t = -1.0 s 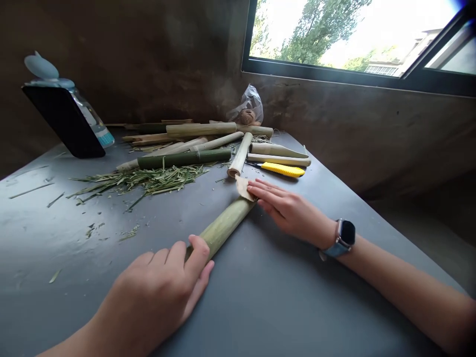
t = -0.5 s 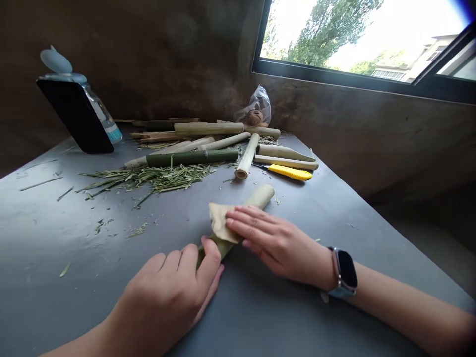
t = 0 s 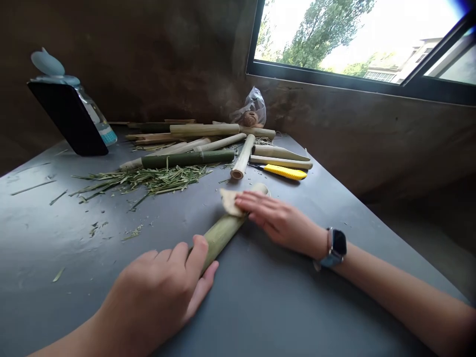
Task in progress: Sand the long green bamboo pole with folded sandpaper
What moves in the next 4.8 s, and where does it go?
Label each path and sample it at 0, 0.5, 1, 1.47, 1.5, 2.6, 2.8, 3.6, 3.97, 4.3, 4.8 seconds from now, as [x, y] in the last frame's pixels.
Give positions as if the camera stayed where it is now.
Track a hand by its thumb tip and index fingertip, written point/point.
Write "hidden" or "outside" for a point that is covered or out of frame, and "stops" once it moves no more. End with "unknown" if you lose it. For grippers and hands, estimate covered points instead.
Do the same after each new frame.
long pale green bamboo pole: [219, 235] [220, 238] [220, 231] [215, 237] [215, 237] [218, 241] [219, 240] [217, 246] [214, 252] [216, 246] [221, 251]
folded beige sandpaper: [233, 202] [247, 187] [251, 182] [227, 207] [228, 207] [228, 207] [232, 199] [222, 221] [217, 228] [219, 219] [210, 228]
left hand: [204, 261]/[197, 246] [207, 266]/[196, 247] [208, 256]/[205, 234] [205, 253]/[187, 262] [206, 253]/[187, 263] [205, 262]/[192, 272] [204, 263]/[190, 272] [204, 267]/[192, 273] [203, 268]/[190, 271] [204, 266]/[191, 273] [210, 271]/[198, 257]
right hand: [254, 216]/[233, 202] [261, 199]/[243, 188] [264, 192]/[250, 182] [254, 212]/[234, 198] [255, 210]/[235, 197] [251, 223]/[232, 208] [254, 214]/[234, 204] [255, 225]/[232, 215] [250, 236]/[228, 222] [246, 234]/[227, 218] [239, 237]/[219, 226]

